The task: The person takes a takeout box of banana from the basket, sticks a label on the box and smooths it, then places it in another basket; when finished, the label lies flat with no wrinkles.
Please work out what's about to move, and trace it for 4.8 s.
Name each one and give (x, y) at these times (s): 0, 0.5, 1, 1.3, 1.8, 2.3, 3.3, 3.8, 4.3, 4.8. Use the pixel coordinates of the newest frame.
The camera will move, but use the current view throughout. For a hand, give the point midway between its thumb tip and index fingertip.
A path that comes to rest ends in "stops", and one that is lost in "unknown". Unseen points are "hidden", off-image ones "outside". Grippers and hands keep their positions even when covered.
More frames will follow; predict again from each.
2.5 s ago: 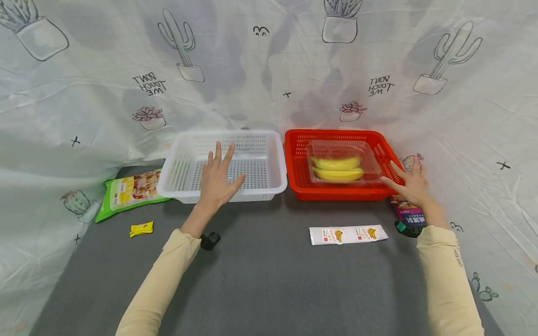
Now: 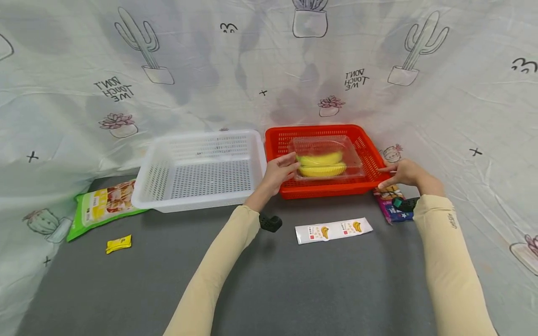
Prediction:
left hand: (295, 157) (296, 155) (294, 154) (296, 155) (298, 157) (305, 158) (312, 166) stops

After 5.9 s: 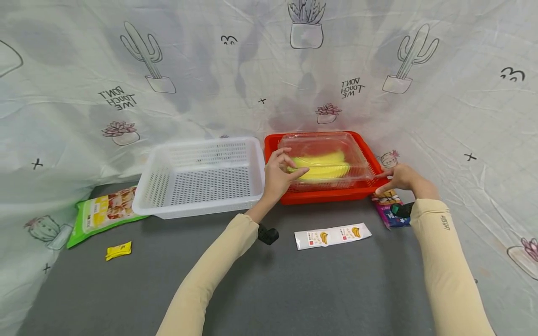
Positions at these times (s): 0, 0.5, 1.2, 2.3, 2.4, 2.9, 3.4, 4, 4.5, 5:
clear plastic box of bananas: (324, 160) (308, 159) (285, 169) (263, 211) (263, 218) (255, 244) (236, 246) (227, 247) (222, 247) (208, 247)
left hand: (299, 168) (281, 166) (247, 179) (216, 234) (216, 241) (211, 269) (197, 274) (179, 283) (171, 282) (156, 284)

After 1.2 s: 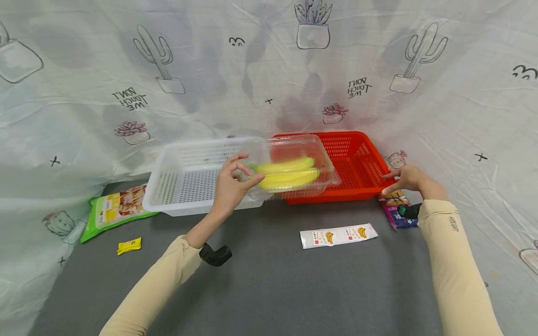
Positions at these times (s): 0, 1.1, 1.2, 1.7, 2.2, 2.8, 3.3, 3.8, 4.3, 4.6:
clear plastic box of bananas: (291, 168) (269, 209) (269, 216) (261, 241) (243, 243) (234, 244) (228, 244) (215, 244) stops
left hand: (253, 177) (223, 230) (222, 237) (217, 265) (204, 270) (186, 278) (178, 277) (165, 278) (159, 277) (160, 275)

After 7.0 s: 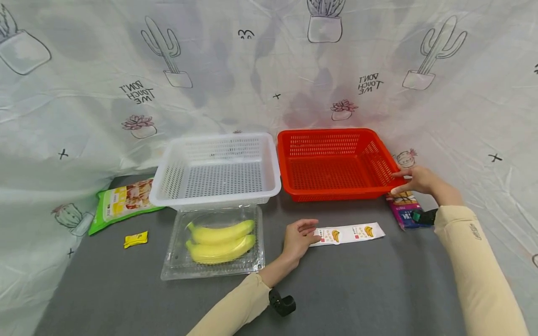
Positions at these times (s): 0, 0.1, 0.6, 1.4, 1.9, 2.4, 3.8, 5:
right hand: (390, 185) (390, 184) (388, 184) (337, 233) stops

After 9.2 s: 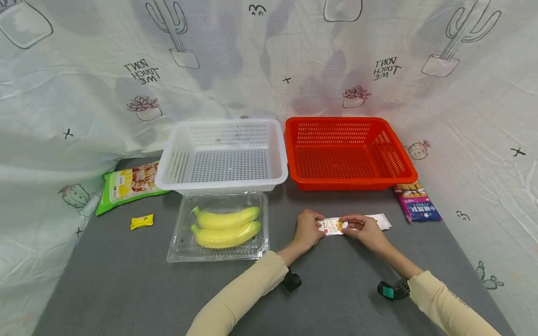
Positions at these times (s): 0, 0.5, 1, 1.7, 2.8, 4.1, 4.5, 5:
banana label sticker: (335, 226) (334, 226) (334, 226) (334, 226) (334, 226) (344, 224) (345, 221) (341, 219)
left hand: (322, 229) (322, 229) (322, 230) (323, 230) (322, 231) (321, 228) (319, 220) (288, 215)
right hand: (340, 227) (340, 227) (341, 228) (342, 228) (345, 227) (357, 225) (358, 221) (354, 219)

